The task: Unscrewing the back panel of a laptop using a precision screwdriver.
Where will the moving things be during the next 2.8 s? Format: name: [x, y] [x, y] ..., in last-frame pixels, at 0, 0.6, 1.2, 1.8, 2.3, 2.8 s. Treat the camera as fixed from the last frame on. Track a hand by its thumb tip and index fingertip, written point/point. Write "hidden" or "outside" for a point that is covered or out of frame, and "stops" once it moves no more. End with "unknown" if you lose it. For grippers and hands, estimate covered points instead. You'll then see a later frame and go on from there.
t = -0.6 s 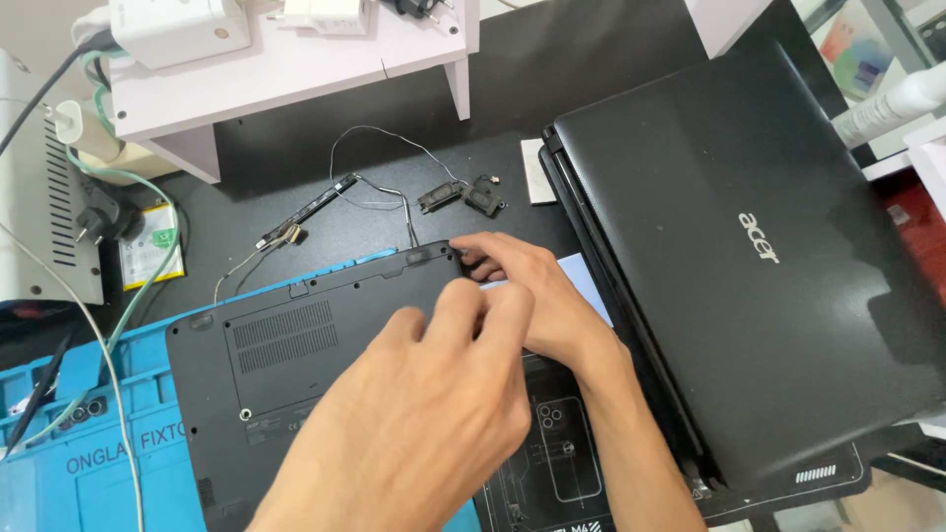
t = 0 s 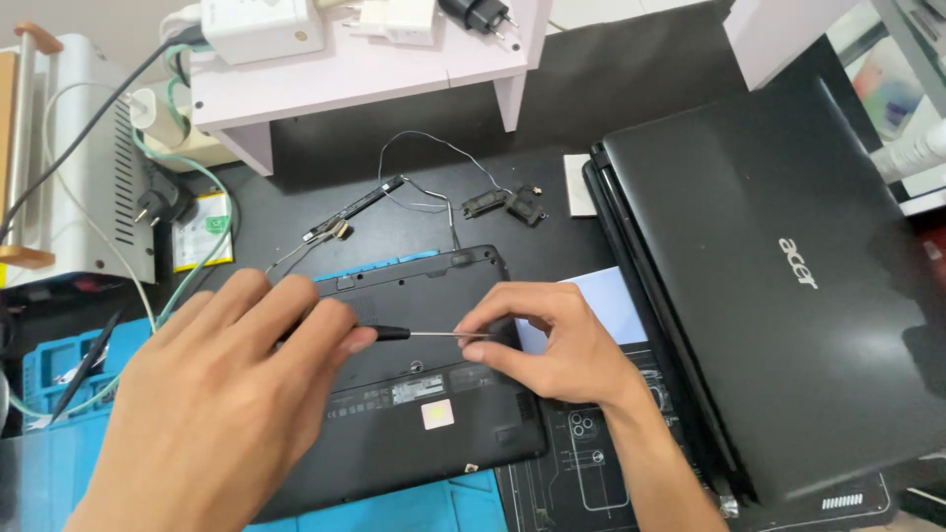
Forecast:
black-handled precision screwdriver: [396, 334] [333, 403] [321, 426] [303, 435] [287, 432] [286, 440]
left hand: [352, 355]/[329, 337] [281, 416]/[256, 421] [272, 438]/[273, 456] [252, 454]/[244, 454] [236, 459]/[218, 453] [235, 479]/[213, 470]
right hand: [473, 358]/[462, 335] [445, 382]/[436, 364] [448, 380]/[434, 370] [447, 381]/[445, 366] [429, 378]/[417, 368] [408, 397]/[405, 383]

